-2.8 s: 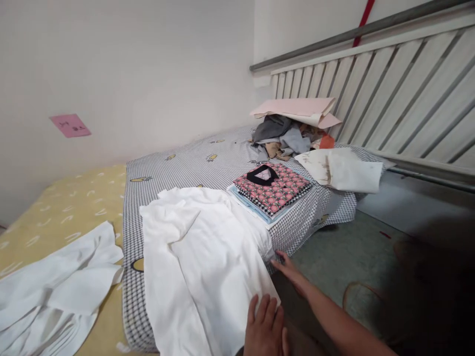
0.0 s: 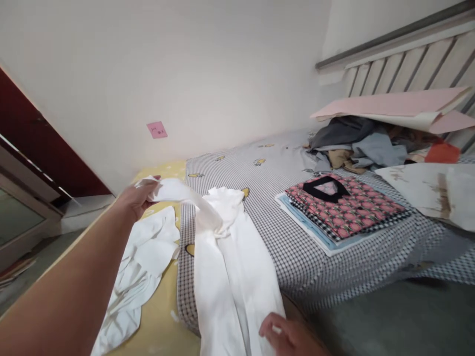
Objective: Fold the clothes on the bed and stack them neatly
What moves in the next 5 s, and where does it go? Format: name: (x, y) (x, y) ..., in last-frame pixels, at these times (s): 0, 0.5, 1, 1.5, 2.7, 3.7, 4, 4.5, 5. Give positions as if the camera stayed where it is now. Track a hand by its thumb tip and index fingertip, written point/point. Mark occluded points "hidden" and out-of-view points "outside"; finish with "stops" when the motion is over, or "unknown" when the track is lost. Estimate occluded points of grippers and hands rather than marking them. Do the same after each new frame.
white long-sleeved shirt: (232, 267) (236, 281) (236, 281) (236, 281) (222, 242) (226, 231) (227, 231) (221, 247) (223, 263)
left hand: (160, 180)/(159, 178) (211, 291)/(215, 266) (254, 343)/(266, 324) unknown
right hand: (262, 329)/(265, 338) (273, 298)/(276, 301) (302, 327)/(289, 296) (243, 226)/(240, 219) (235, 229)/(238, 217) (238, 232)/(240, 217) (238, 232)/(242, 219) stops

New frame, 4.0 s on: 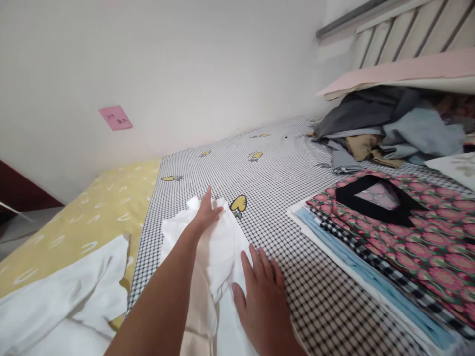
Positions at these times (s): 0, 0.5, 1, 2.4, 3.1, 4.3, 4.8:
white long-sleeved shirt: (215, 277) outside outside (178, 314) (201, 340) (199, 328) (199, 328)
left hand: (220, 206)/(212, 188) (147, 328)/(170, 302) outside/(187, 336) outside (131, 256)/(145, 236) unknown
right hand: (235, 281)/(240, 253) (237, 277)/(239, 251) (238, 277)/(240, 254) (241, 291)/(232, 263) (238, 277)/(236, 254) stops

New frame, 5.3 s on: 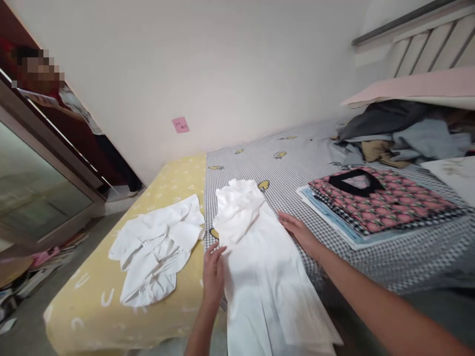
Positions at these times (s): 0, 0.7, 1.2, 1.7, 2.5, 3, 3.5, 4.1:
white long-sleeved shirt: (260, 259) (260, 259) (257, 263) (250, 229) stops
left hand: (219, 255)/(224, 248) (239, 322)/(255, 307) (245, 316)/(252, 317) (231, 232)/(230, 233) (229, 229)/(230, 232) (215, 223)/(206, 222) (225, 220)/(223, 225) (210, 218)/(214, 223)
right hand: (281, 221)/(274, 214) (319, 300)/(301, 301) (304, 308)/(300, 319) (273, 221)/(272, 225) (268, 222)/(265, 222) (281, 213)/(278, 210) (278, 214)/(276, 213) (282, 209)/(279, 209)

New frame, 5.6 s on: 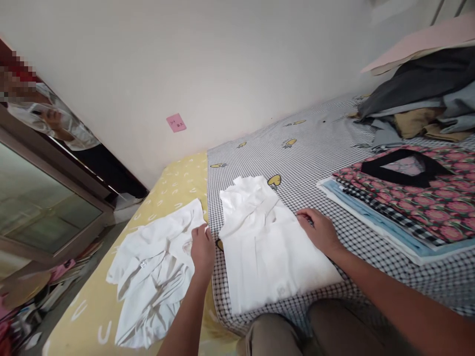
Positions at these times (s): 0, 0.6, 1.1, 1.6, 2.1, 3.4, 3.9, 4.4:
white long-sleeved shirt: (266, 247) (266, 247) (266, 247) (266, 247) (259, 235) (268, 242) (262, 246) (256, 252)
left hand: (210, 228)/(212, 225) (242, 239)/(239, 226) (222, 255)/(218, 237) (243, 308)/(246, 275) (232, 289)/(248, 266) (222, 215)/(229, 222) unknown
right hand: (300, 216)/(297, 215) (304, 211)/(300, 211) (329, 223)/(320, 211) (325, 292)/(297, 257) (318, 255)/(295, 244) (282, 209)/(279, 214) (256, 234)/(245, 215) (248, 256)/(242, 240)

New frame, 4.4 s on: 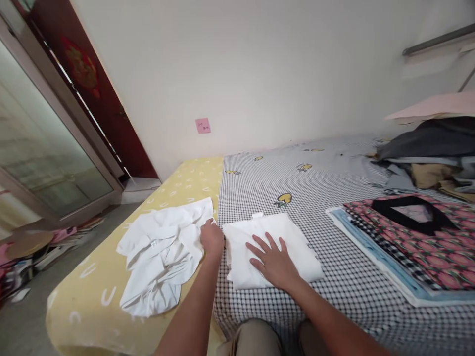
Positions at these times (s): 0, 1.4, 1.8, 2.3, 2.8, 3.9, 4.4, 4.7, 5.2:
left hand: (213, 223)/(214, 218) (267, 246)/(259, 232) (250, 251)/(251, 240) (240, 253)/(241, 239) stops
right hand: (249, 259)/(245, 244) (280, 243)/(278, 232) (281, 243)/(278, 232) (281, 242)/(278, 232) (282, 242)/(278, 234) (294, 243)/(290, 231) (288, 267)/(268, 241) (285, 279)/(255, 255) (273, 261)/(261, 260)

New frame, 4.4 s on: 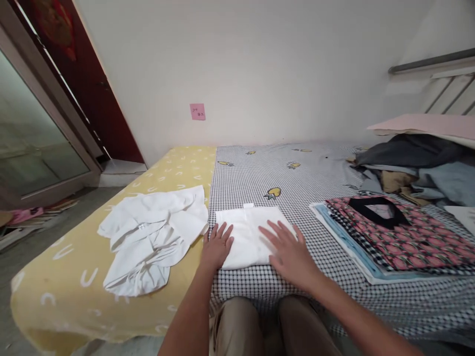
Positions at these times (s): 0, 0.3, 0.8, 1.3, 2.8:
white long-sleeved shirt: (251, 235) (251, 235) (254, 235) (255, 202) (288, 239)
right hand: (275, 252)/(260, 228) (271, 263)/(245, 241) (262, 246)/(251, 245) (270, 198)/(260, 193) (322, 252)/(317, 252)

